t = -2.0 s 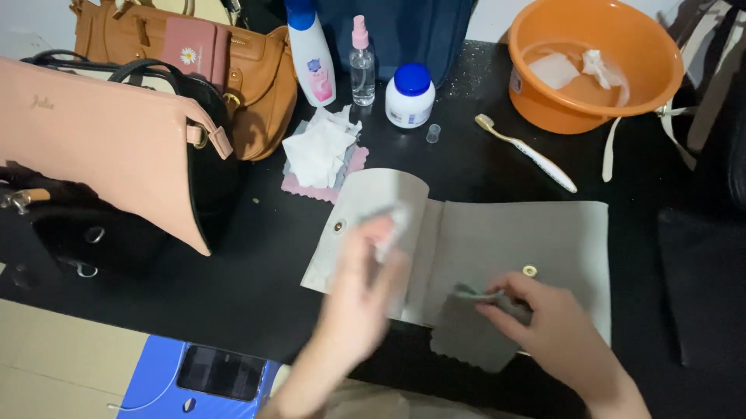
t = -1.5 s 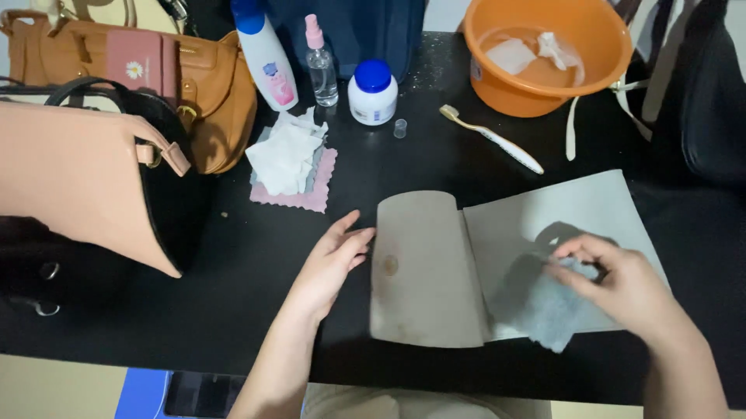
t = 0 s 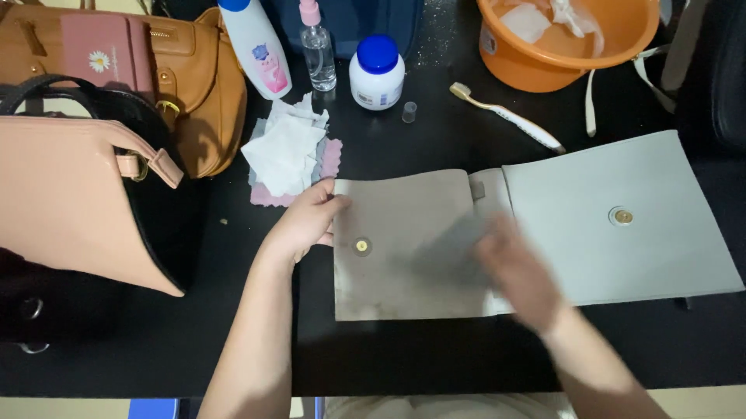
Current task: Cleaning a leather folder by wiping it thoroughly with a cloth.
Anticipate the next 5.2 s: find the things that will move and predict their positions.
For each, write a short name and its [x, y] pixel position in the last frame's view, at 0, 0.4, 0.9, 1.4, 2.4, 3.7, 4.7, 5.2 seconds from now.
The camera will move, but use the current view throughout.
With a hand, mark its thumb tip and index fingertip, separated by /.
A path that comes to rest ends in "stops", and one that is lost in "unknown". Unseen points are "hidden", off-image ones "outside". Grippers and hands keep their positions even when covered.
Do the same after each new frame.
grey leather folder bag: [525, 233] [514, 234] [510, 235] [504, 237] [509, 236] [520, 238] stops
grey cleaning cloth: [460, 256] [385, 225] [356, 307] [370, 205] [499, 148] [422, 199] [336, 297] [419, 309]
left hand: [345, 197]/[357, 194] [347, 190]/[361, 198] [345, 191]/[349, 203] [346, 194]/[358, 197] [349, 192]/[353, 194] [437, 247]/[435, 201] [349, 346]/[350, 311] [395, 341]/[411, 303]
right hand: [495, 262]/[480, 233] [375, 258]/[378, 223] [381, 328]/[382, 327] [386, 239]/[391, 223] [493, 184]/[501, 174] [442, 264]/[446, 226] [453, 266]/[451, 235] [452, 269]/[449, 235]

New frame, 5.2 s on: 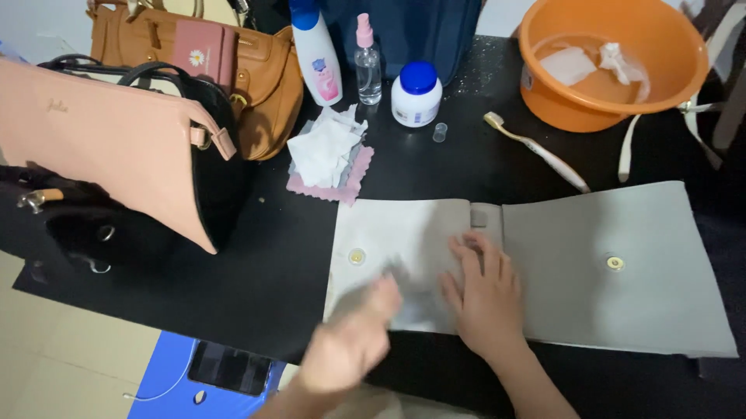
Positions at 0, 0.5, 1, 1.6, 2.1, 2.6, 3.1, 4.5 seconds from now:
grey leather folder bag: [525, 268] [523, 268] [514, 273] [525, 268] [530, 271] [545, 280] [527, 280] [561, 256]
grey cleaning cloth: [402, 300] [427, 204] [381, 292] [263, 256] [261, 264] stops
left hand: [378, 327]/[398, 296] [418, 232]/[433, 201] [386, 347]/[398, 315] [292, 287]/[291, 262] [366, 279]/[339, 257] [411, 285]/[407, 270] [538, 331]/[548, 293] [415, 218]/[425, 197]
right hand: [448, 278]/[452, 248] [446, 277]/[456, 244] [454, 274]/[456, 246] [482, 266]/[475, 237] [652, 293]/outside [644, 309]/[699, 319] [627, 331]/[632, 308] [659, 316]/[644, 303]

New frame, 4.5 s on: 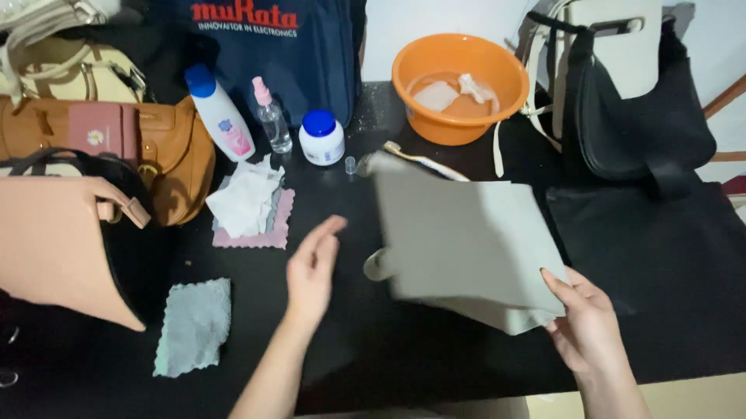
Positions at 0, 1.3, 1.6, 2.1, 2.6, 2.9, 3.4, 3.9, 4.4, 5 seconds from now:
grey leather folder bag: [466, 247] [448, 228] [452, 233] [485, 208] [491, 204] [484, 211] [478, 224] [479, 215] [488, 210] [486, 218]
grey cleaning cloth: [194, 326] [194, 326] [194, 326] [194, 294] [430, 282] [375, 232] [397, 267] [433, 301] [442, 310] [424, 285]
left hand: [336, 242]/[342, 223] [405, 253]/[365, 245] [331, 257]/[343, 262] [207, 302]/[210, 293] [431, 303]/[429, 267] [382, 262]/[386, 233] [403, 298]/[408, 266] [428, 320]/[441, 294] [435, 332]/[449, 303] [411, 300]/[431, 282]
right hand: [543, 274]/[533, 268] [486, 240]/[486, 218] [486, 261]/[485, 252] [508, 237]/[507, 225] [512, 241]/[515, 223] [503, 241]/[506, 222] [506, 243]/[506, 235] [511, 242]/[509, 237] [518, 238]/[519, 224] [512, 242]/[516, 229]

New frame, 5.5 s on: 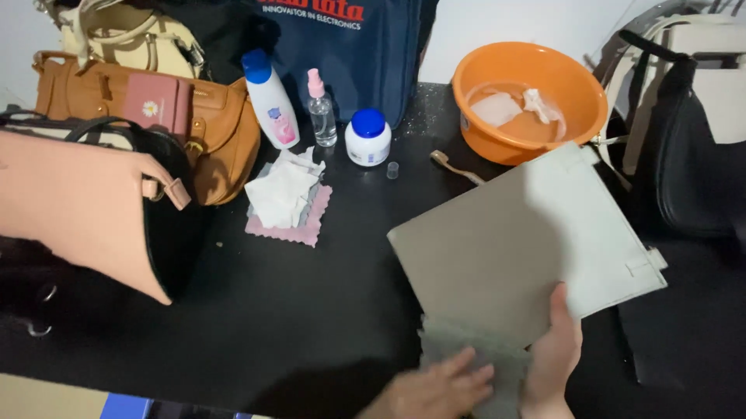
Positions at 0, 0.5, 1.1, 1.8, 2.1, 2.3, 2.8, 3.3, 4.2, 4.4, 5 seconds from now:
grey leather folder bag: [525, 250] [519, 264] [537, 265] [537, 243] [525, 248] [554, 241] [534, 242] [570, 241] [493, 293] [428, 290] [454, 258]
grey cleaning cloth: [472, 363] [395, 230] [410, 213] [457, 328] [365, 177] [384, 235] [422, 285] [366, 289] [287, 196] stops
left hand: [461, 409]/[487, 389] [398, 278]/[404, 288] [425, 278]/[427, 301] [463, 350]/[473, 314] [380, 254]/[387, 274] [380, 303]/[403, 304] [420, 341]/[447, 337] [324, 266]/[338, 260] [394, 265]/[414, 274] [397, 259]/[395, 256] [469, 330]/[446, 254]
right hand: [563, 289]/[554, 276] [565, 302]/[530, 270] [578, 301]/[551, 278] [580, 284]/[539, 269] [563, 286]/[561, 286] [587, 291]/[582, 286] [584, 295]/[581, 271] [624, 294]/[642, 267] [482, 337]/[521, 317] [423, 351]/[456, 292] [460, 351]/[468, 268]

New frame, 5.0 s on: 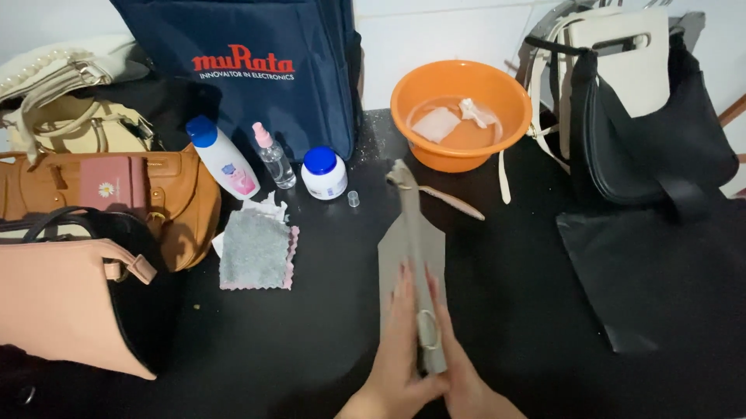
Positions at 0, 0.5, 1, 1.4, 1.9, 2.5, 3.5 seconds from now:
grey leather folder bag: [414, 274] [415, 269] [416, 268] [353, 265] [352, 238] [424, 270] [406, 254]
white and yellow toothbrush: [443, 197] [443, 197] [443, 197] [443, 197] [456, 200] [444, 192] [475, 118]
left hand: [436, 340]/[408, 271] [407, 359]/[403, 304] [407, 329]/[403, 303] [334, 309]/[336, 300] [319, 267]/[321, 268] [352, 291]/[357, 294] [363, 272]/[340, 290]
right hand: [432, 362]/[433, 279] [435, 352]/[434, 305] [439, 363]/[435, 322] [454, 316]/[479, 270] [473, 217]/[473, 193] [466, 215]/[464, 204] [498, 126]/[497, 127]

